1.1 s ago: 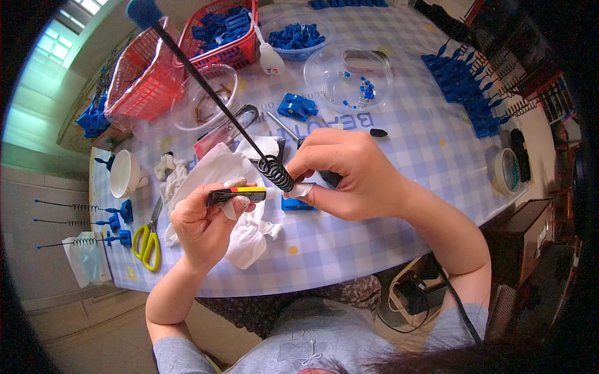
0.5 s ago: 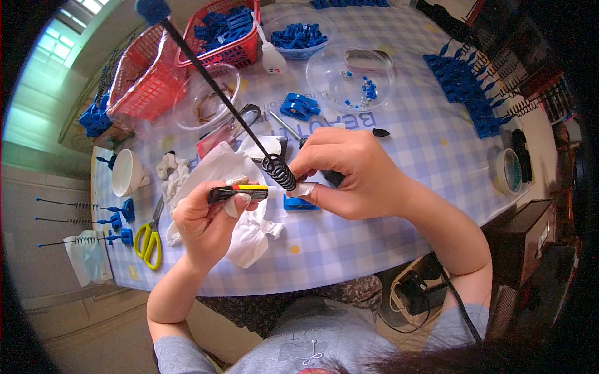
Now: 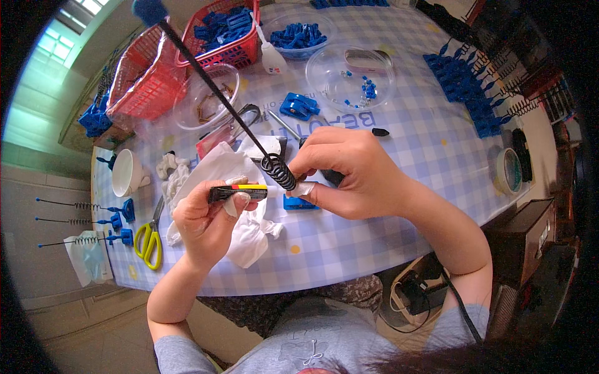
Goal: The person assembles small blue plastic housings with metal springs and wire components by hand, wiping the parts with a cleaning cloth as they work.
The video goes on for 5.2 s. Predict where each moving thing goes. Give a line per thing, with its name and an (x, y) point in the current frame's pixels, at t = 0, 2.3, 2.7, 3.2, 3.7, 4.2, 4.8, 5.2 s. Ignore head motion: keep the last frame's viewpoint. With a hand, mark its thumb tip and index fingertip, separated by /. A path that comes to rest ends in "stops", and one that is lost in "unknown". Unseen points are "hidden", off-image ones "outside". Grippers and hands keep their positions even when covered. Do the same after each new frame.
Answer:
black coiled wire antenna with blue tip: (271, 163) (267, 166) hidden hidden hidden (272, 156) (298, 146) (303, 144)
black glue tube with white nozzle: (244, 193) (242, 191) (243, 191) (243, 192) (243, 189) (242, 186) (220, 158) (206, 142)

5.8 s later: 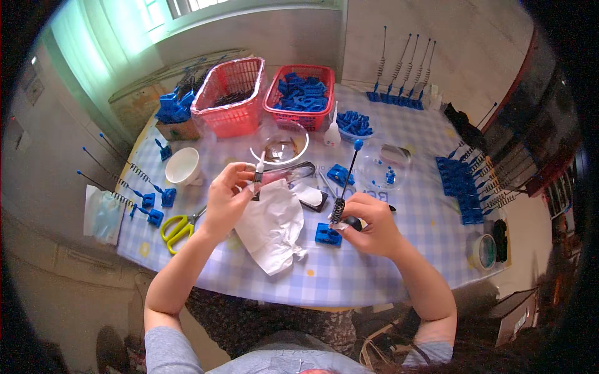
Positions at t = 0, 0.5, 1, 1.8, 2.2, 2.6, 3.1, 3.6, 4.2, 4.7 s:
black coiled wire antenna with blue tip: (340, 202) (342, 203) (341, 203) (386, 171) (383, 190) (385, 171) (395, 180) (401, 190) (400, 190) (399, 185)
black glue tube with white nozzle: (257, 180) (220, 221) (224, 207) (223, 202) stops
blue plastic clip base with stem: (328, 235) (328, 235) (328, 235) (318, 228) (320, 236) (318, 244) (313, 238) (311, 240) (314, 242) (316, 243)
left hand: (255, 187)/(251, 171) (219, 223)/(212, 206) (223, 203)/(215, 188) (312, 241)/(314, 202) (315, 249)/(319, 221) (312, 252)/(321, 229) (313, 253)/(309, 223) (312, 256)/(306, 228) (314, 256)/(311, 228) (315, 257)/(311, 229)
right hand: (341, 227)/(340, 218) (340, 227)/(341, 217) (341, 227)/(340, 217) (353, 207)/(353, 197) (345, 224)/(346, 211) (347, 220)/(343, 208) (344, 224)/(342, 210) (339, 232)/(341, 218) (343, 229)/(347, 219) (347, 228)/(354, 213)

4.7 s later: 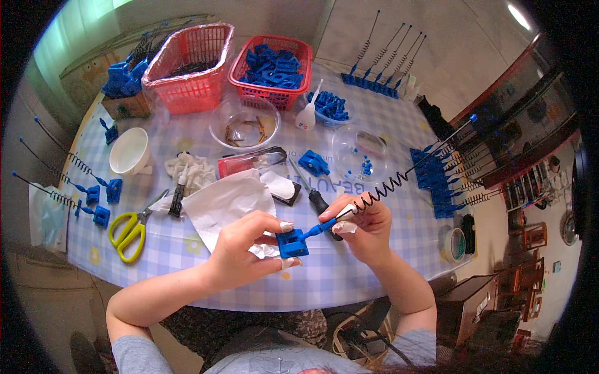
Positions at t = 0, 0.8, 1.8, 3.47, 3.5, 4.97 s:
black coiled wire antenna with blue tip: (394, 183) (395, 184) (403, 199) (403, 203) stops
right hand: (331, 229)/(342, 213) (327, 233)/(326, 217) (326, 242)/(327, 226) stops

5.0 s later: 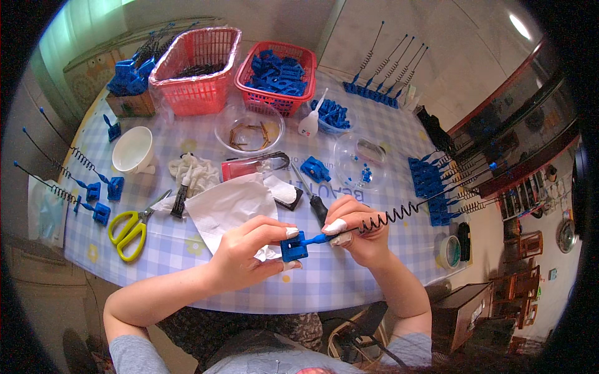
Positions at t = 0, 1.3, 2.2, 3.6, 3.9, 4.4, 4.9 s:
black coiled wire antenna with blue tip: (404, 211) (408, 214) (406, 215) (398, 200) stops

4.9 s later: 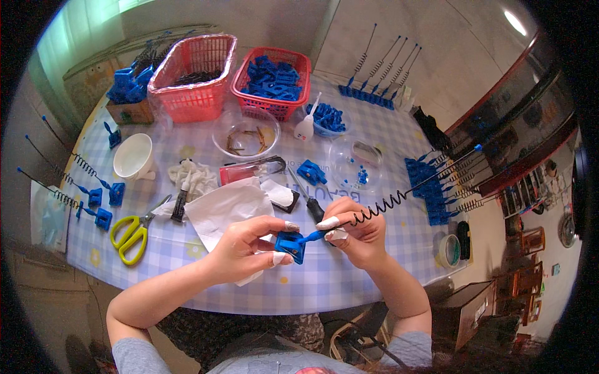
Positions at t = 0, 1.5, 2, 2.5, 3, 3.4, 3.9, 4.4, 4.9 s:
black coiled wire antenna with blue tip: (394, 199) (395, 202) (395, 203) (396, 205) (396, 206) (394, 206) (399, 219) (401, 230) (393, 236)
blue plastic clip base with stem: (290, 246) (291, 245) (291, 245) (291, 245) (290, 245) (289, 244) (287, 245) (284, 244) (281, 256)
left hand: (287, 258)/(294, 228) (289, 263)/(294, 227) (288, 263)/(293, 228) (287, 259)/(294, 227) (287, 258)/(294, 226) (285, 257)/(293, 226) (283, 258)/(291, 227) (280, 264)/(279, 225) (279, 268)/(275, 260)
right hand: (322, 240)/(322, 227) (325, 240)/(332, 214) (324, 241)/(332, 215) (324, 243)/(332, 223) (324, 242)/(331, 225) (325, 242)/(331, 225) (326, 245)/(330, 231) (331, 250)/(331, 234) (329, 259)/(331, 247)

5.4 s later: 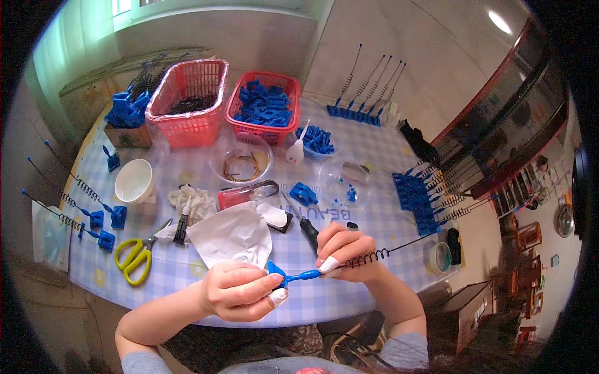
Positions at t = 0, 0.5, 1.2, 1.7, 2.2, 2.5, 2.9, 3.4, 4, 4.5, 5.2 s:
black coiled wire antenna with blue tip: (378, 255) (377, 244) (377, 240) (376, 238) (372, 232) (372, 231) (369, 229) (368, 227) (368, 227) (369, 233) (366, 225)
blue plastic clip base with stem: (278, 276) (277, 273) (274, 267) (274, 264) (272, 258) (272, 257) (270, 258) (271, 260) (271, 263) (268, 265) (267, 259)
left hand: (273, 288)/(278, 293) (280, 290)/(274, 264) (277, 285)/(270, 248) (277, 283)/(270, 246) (274, 273)/(268, 242) (273, 268)/(270, 240) (272, 264)/(271, 241) (268, 257)/(271, 241) (265, 248)/(275, 245) (257, 242)/(276, 252) (264, 251)/(280, 262)
right hand: (323, 277)/(322, 268) (319, 270)/(318, 257) (318, 266)/(317, 252) (317, 265)/(316, 251) (313, 260)/(313, 247) (313, 258)/(312, 245) (311, 256)/(311, 245) (310, 256)/(311, 244) (309, 258)/(310, 244) (309, 262)/(309, 246) (307, 252)/(308, 241)

